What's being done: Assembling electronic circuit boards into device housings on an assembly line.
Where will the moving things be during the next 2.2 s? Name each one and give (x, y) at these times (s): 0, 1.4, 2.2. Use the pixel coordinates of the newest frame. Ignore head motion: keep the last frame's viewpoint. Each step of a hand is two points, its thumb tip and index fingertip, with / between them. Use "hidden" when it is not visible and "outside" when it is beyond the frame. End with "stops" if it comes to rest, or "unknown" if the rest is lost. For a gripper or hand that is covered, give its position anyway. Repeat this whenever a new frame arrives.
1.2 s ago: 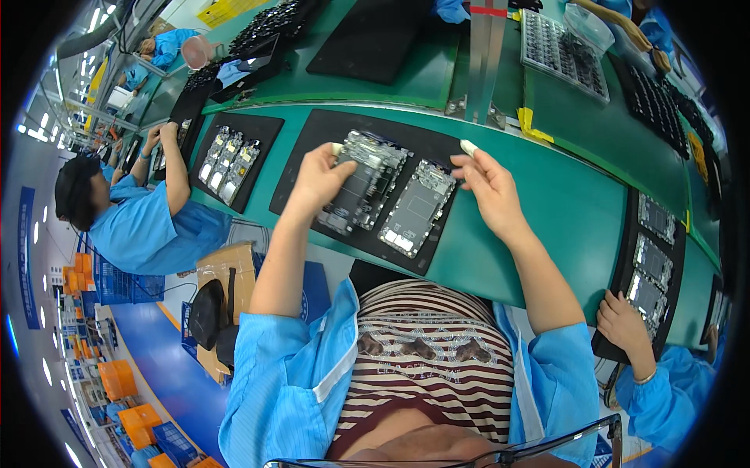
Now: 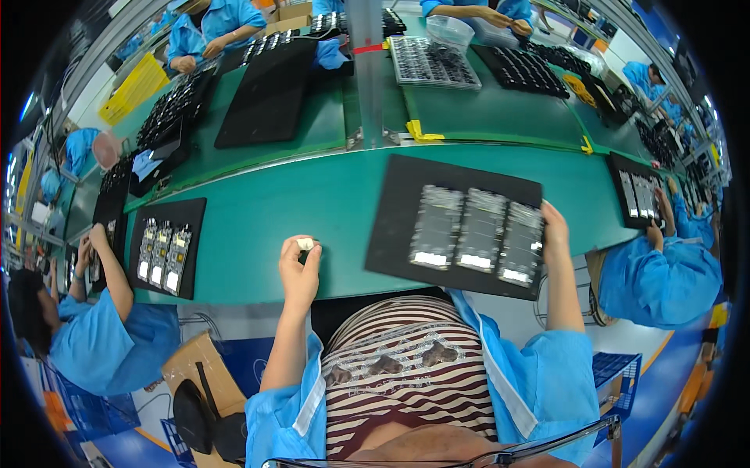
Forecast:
black tray with silver circuit boards: (166, 247) (161, 250) (276, 236)
left hand: (317, 248)/(315, 242) (221, 227)/(202, 237) (418, 234)/(387, 220)
right hand: (540, 205)/(532, 199) (520, 167)/(526, 142) (402, 168)/(398, 155)

